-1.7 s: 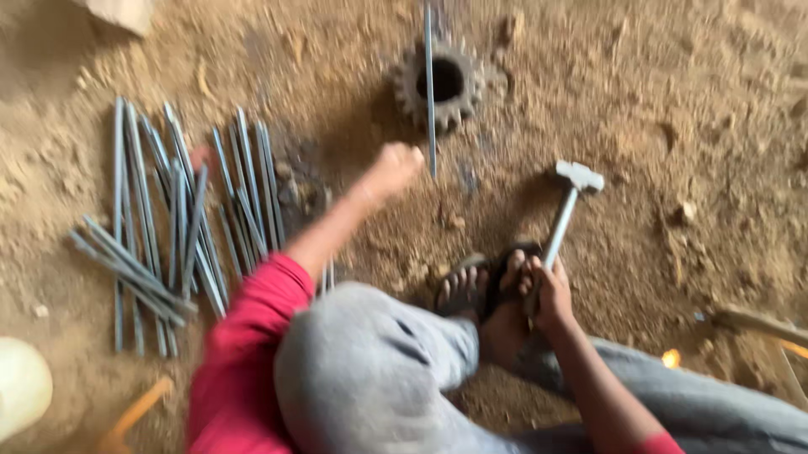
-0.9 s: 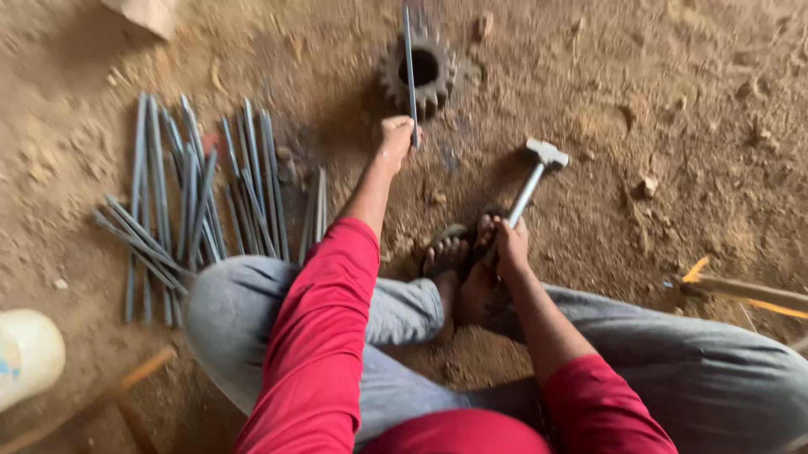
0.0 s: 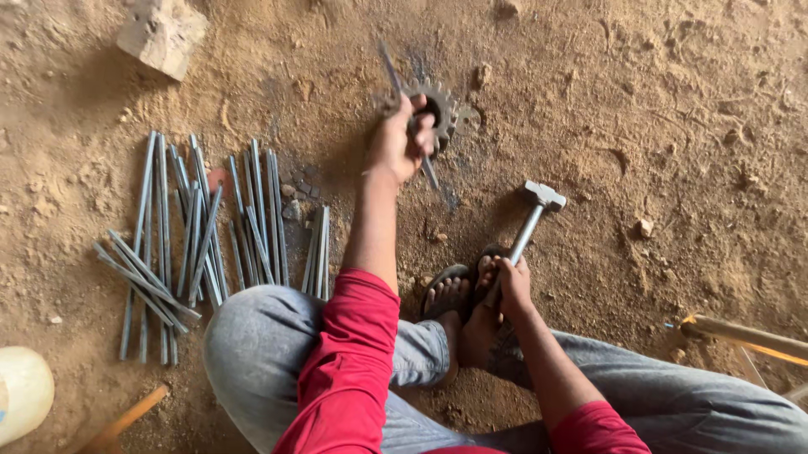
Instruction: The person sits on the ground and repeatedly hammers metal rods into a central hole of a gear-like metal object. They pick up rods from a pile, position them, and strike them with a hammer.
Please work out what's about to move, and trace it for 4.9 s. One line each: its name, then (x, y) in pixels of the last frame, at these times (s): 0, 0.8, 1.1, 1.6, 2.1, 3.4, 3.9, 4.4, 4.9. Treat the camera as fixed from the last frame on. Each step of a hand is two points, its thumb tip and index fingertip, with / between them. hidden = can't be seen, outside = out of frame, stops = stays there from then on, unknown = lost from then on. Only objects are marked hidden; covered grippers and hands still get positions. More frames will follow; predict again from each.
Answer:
metal hammer: (525, 235) (488, 151) (470, 134) (462, 121) (464, 139) (450, 141) (492, 179) (508, 222) (505, 223)
short steel rod: (412, 124) (425, 199) (426, 191) (410, 198) (411, 193) (404, 193) (412, 143) (409, 93) (409, 93)
left hand: (381, 93)/(419, 104) (423, 202)/(428, 217) (422, 191)/(427, 211) (407, 193)/(405, 201) (411, 185)/(410, 199) (406, 182)/(406, 193) (412, 152)/(414, 156) (406, 137)/(416, 149) (404, 124)/(421, 119)
right hand: (496, 259)/(502, 257) (493, 212)/(509, 175) (486, 187)/(486, 154) (474, 180)/(480, 143) (474, 192)/(475, 161) (467, 180)/(467, 156) (496, 210)/(502, 184) (510, 243)/(515, 222) (507, 245)/(511, 226)

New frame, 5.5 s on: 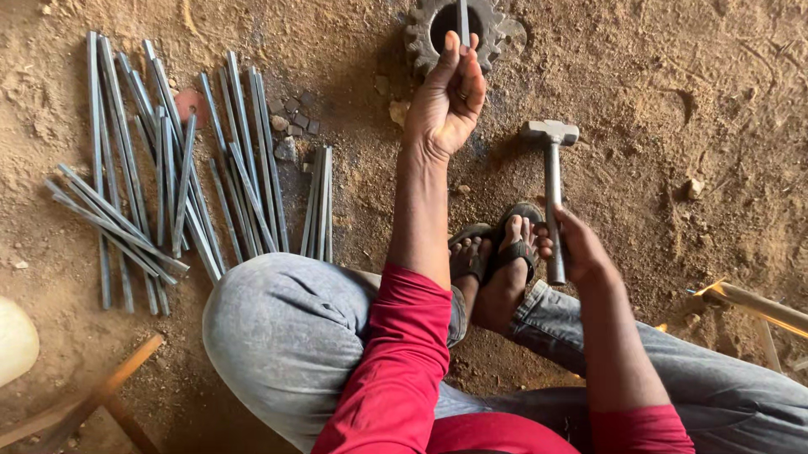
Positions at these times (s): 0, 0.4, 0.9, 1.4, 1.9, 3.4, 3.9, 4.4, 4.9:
metal hammer: (553, 187) (540, 128) (547, 5) outside (521, 137) (517, 58) (510, 84) (506, 99) (510, 110)
short steel rod: (463, 19) (458, 23) (455, 63) (456, 69) (471, 41) outside (420, 9) (470, 22) (480, 14)
left hand: (445, 50)/(471, 50) (454, 97)/(451, 117) (456, 142)/(456, 167) (456, 151)/(454, 173) (478, 96)/(484, 103) (439, 66)/(435, 90) (438, 88)/(442, 94) (448, 101)/(449, 96) (476, 54)/(484, 38)
right hand: (551, 207)/(537, 195) (537, 197)/(561, 161) (537, 97)/(560, 53) (528, 71)/(539, 24) (525, 177)/(541, 140) (524, 120)/(538, 85) (514, 136)/(529, 105) (508, 148)/(528, 117) (505, 149)/(524, 119)

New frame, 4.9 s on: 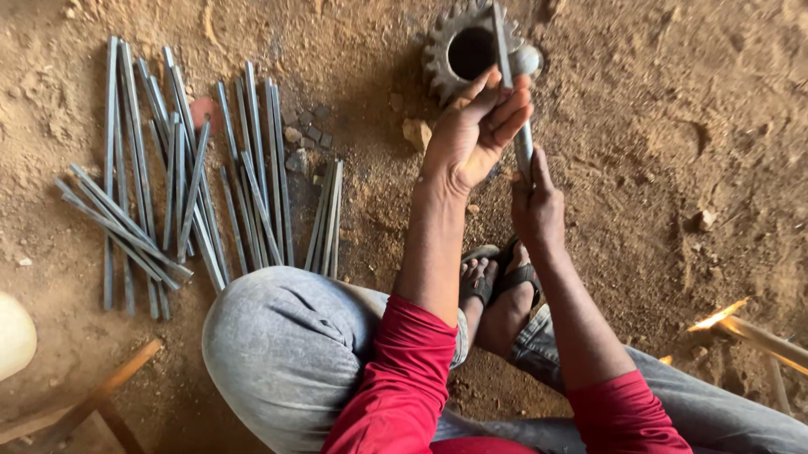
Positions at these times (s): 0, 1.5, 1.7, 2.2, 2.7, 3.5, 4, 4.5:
metal hammer: (524, 136) (562, 110) (533, 102) (537, 57) (517, 123) (518, 143) (515, 123) (530, 104)
short steel rod: (501, 44) (486, 27) (489, 20) (486, 8) (476, 57) (491, 83) (470, 60) (473, 27)
left hand: (495, 83)/(504, 68) (468, 83)/(457, 109) (469, 80)/(456, 105) (468, 83)/(455, 99) (466, 104)/(469, 119) (475, 89)/(492, 80) (461, 124)/(462, 124) (460, 72)/(435, 88)
right hand: (518, 174)/(538, 146) (556, 172)/(573, 139) (539, 146)/(546, 120) (542, 122)/(555, 85) (519, 177)/(539, 145) (516, 176)/(535, 146) (517, 176)/(536, 147) (531, 173)/(552, 138)

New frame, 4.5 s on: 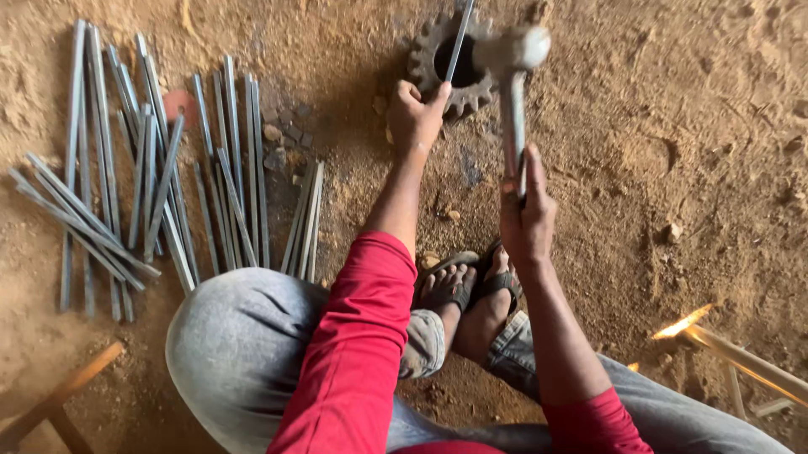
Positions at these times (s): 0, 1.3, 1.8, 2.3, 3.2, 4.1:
metal hammer: (513, 116) (502, 137) (502, 138) (502, 141) (508, 74) (543, 27)
short steel rod: (460, 38) (452, 75) (462, 89) (459, 81) (455, 71) (459, 98)
left hand: (445, 81)/(420, 96) (435, 93)/(449, 95) (447, 97)/(463, 89) (456, 102)/(470, 103) (443, 141)/(436, 163) (457, 163)/(448, 176)
right hand: (512, 183)/(533, 150) (503, 192)/(522, 160) (503, 192)/(522, 160) (501, 192)/(523, 160) (522, 136)/(530, 105) (546, 94)/(560, 55)

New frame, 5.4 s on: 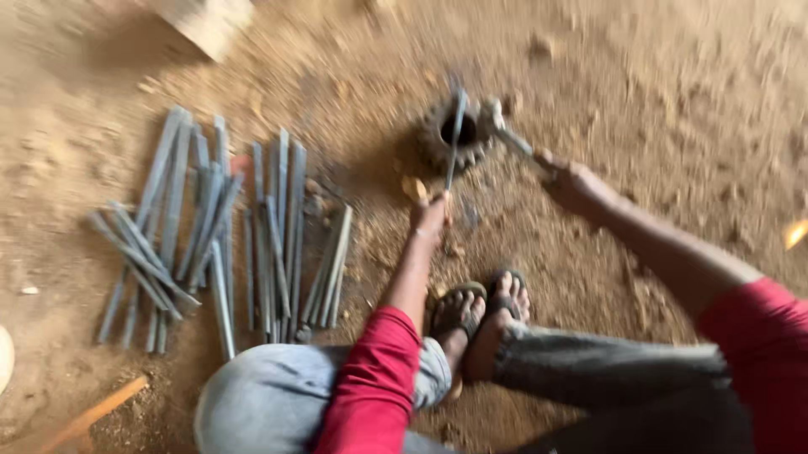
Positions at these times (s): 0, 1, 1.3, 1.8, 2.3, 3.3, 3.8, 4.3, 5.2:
metal hammer: (520, 145) (525, 211) (527, 215) (524, 211) (525, 214) (522, 138) (510, 175) (508, 181) (507, 182)
short steel rod: (453, 145) (467, 124) (471, 121) (470, 127) (469, 140) (455, 142) (454, 152) (481, 125) (483, 133)
left hand: (451, 188)/(451, 189) (461, 158)/(468, 150) (464, 147)/(483, 138) (455, 139)/(476, 145) (457, 152)/(465, 159) (446, 201)/(451, 212) (437, 207)/(445, 217) (473, 152)/(480, 147) (469, 146)/(483, 155)
right hand: (540, 182)/(532, 151) (535, 247)/(541, 227) (542, 247)/(545, 227) (541, 248)/(541, 232) (542, 250)/(544, 230) (535, 170)/(531, 161) (522, 209)/(525, 193) (520, 215)/(522, 204) (519, 218)/(524, 203)

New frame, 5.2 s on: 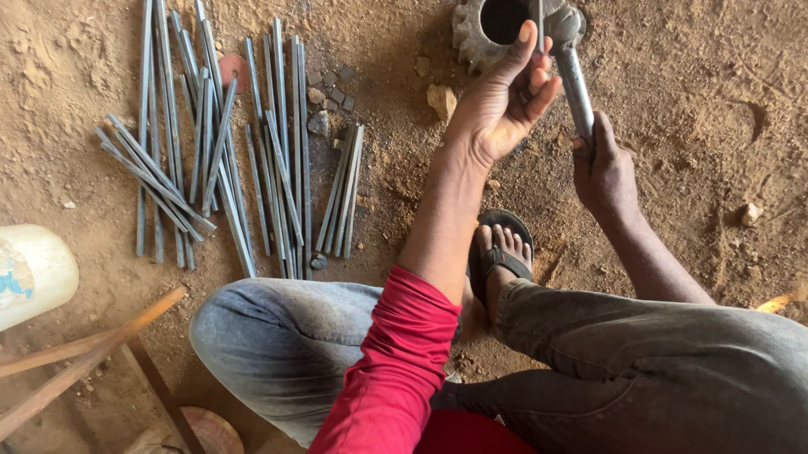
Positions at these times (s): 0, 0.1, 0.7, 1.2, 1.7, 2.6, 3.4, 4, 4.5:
metal hammer: (574, 86) (576, 87) (570, 56) (574, 64) (566, 68) (556, 79) (560, 139) stops
short steel rod: (540, 23) (531, 27) outside (566, 123) (601, 186) stops
short steel rod: hidden hidden hidden hidden hidden (357, 185) (500, 24) (499, 64) (543, 76)
left hand: (517, 42)/(539, 54) (524, 57)/(532, 75) (502, 67)/(493, 98) (560, 191)/(553, 191) (357, 169)/(337, 166) (363, 183)/(348, 181) (483, 91)/(493, 101) (491, 124)/(496, 122) (528, 80)/(555, 95)
right hand: (581, 140)/(593, 117) (583, 138)/(589, 118) (589, 113)/(593, 85) (602, 118)/(605, 86) (584, 121)/(582, 104) (577, 132)/(577, 111) (568, 183)/(576, 165) stops

